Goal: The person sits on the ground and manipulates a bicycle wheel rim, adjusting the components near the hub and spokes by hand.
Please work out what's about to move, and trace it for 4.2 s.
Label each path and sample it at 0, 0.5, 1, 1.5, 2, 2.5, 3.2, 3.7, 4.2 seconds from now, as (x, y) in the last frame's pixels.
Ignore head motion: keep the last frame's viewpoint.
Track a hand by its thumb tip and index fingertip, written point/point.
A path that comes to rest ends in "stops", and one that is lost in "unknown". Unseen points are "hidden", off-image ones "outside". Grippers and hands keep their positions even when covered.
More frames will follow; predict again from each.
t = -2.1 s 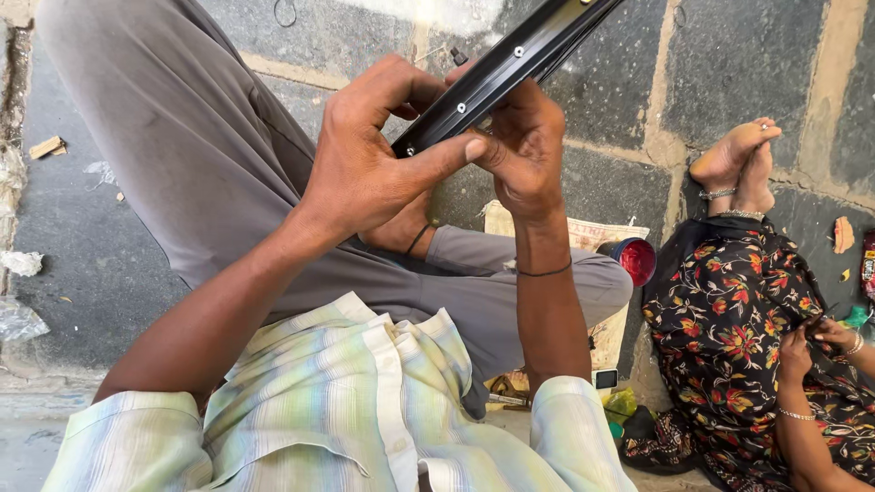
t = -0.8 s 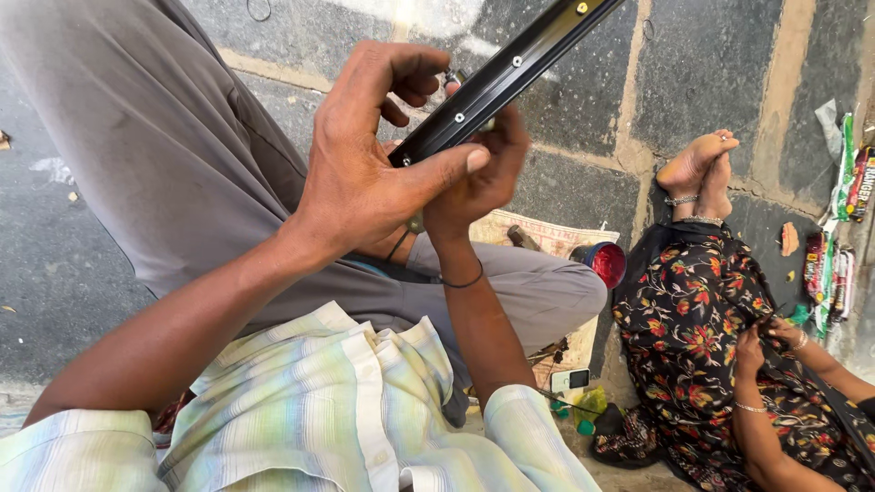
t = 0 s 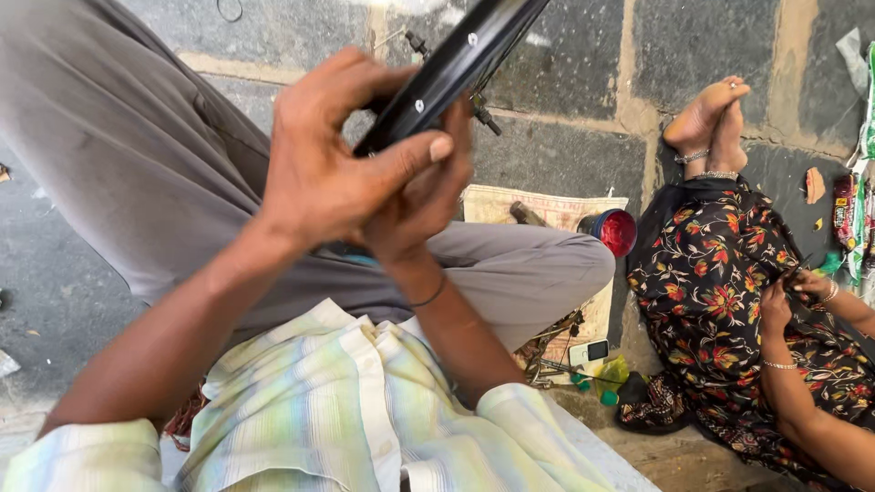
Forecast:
black spoked bicycle wheel: (450, 79) (423, 94) (450, 97) (479, 76) (450, 97) (441, 93) (425, 95) (436, 85) (423, 89)
small metal spoke wrench: (451, 118) (451, 128) (460, 128) (467, 128) (389, 110) (379, 103) hidden hidden hidden
left hand: (436, 153)/(411, 94) (426, 170)/(351, 77) (445, 163)/(385, 57) (437, 150)/(426, 93) (393, 132)/(354, 98) (382, 143)/(339, 93) (388, 152)/(364, 78) (423, 158)/(394, 91) (426, 150)/(402, 91)
right hand: (403, 154)/(435, 117) (411, 174)/(379, 106) (452, 156)/(479, 109) (469, 150)/(494, 128) (397, 148)/(384, 61) (370, 137)/(354, 63) (353, 144)/(384, 120) (376, 133)/(412, 111) (410, 149)/(444, 108)

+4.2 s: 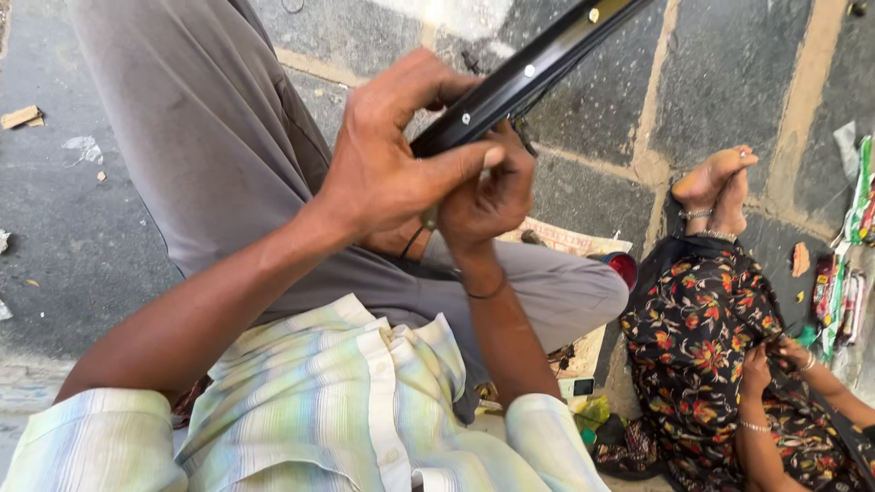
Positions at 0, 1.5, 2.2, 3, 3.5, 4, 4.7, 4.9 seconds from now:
black spoked bicycle wheel: (495, 98) (505, 103) (522, 113) (530, 111) (529, 105) (533, 94) (518, 97) (516, 95)
small metal spoke wrench: hidden (453, 136) (490, 142) (478, 150) (469, 155) (472, 137) (476, 114) (477, 108)
left hand: (490, 155)/(480, 96) (459, 159)/(432, 91) (512, 126)/(482, 76) (456, 153)/(429, 112) (465, 147)/(444, 98) (464, 119)/(421, 98) (465, 117)/(428, 82) (476, 132)/(447, 79)
right hand: (467, 153)/(505, 120) (409, 129)/(449, 112) (481, 157)/(495, 136) (426, 161)/(439, 106) (445, 131)/(476, 125) (432, 115)/(454, 98) (432, 113)/(454, 89) (455, 125)/(475, 101)

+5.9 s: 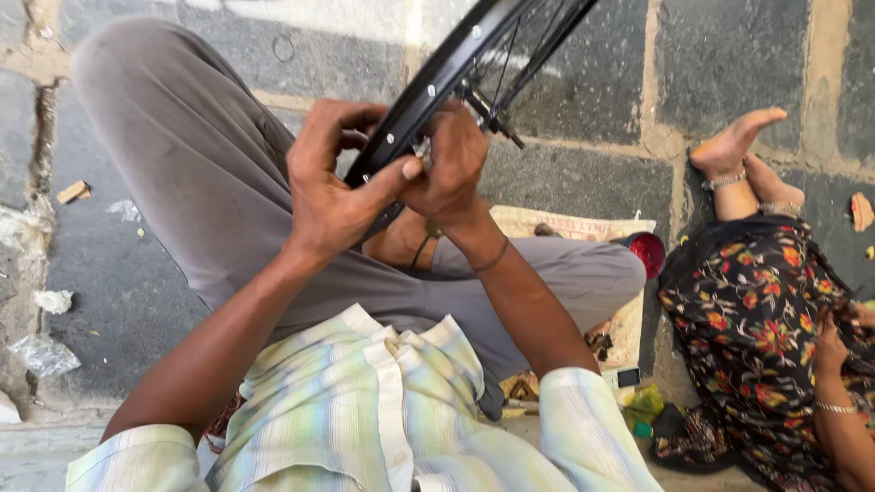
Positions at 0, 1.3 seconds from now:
black spoked bicycle wheel: (465, 98) (451, 82)
left hand: (412, 166)/(377, 123) (412, 152)/(382, 90)
right hand: (380, 149)/(397, 114) (387, 129)/(427, 116)

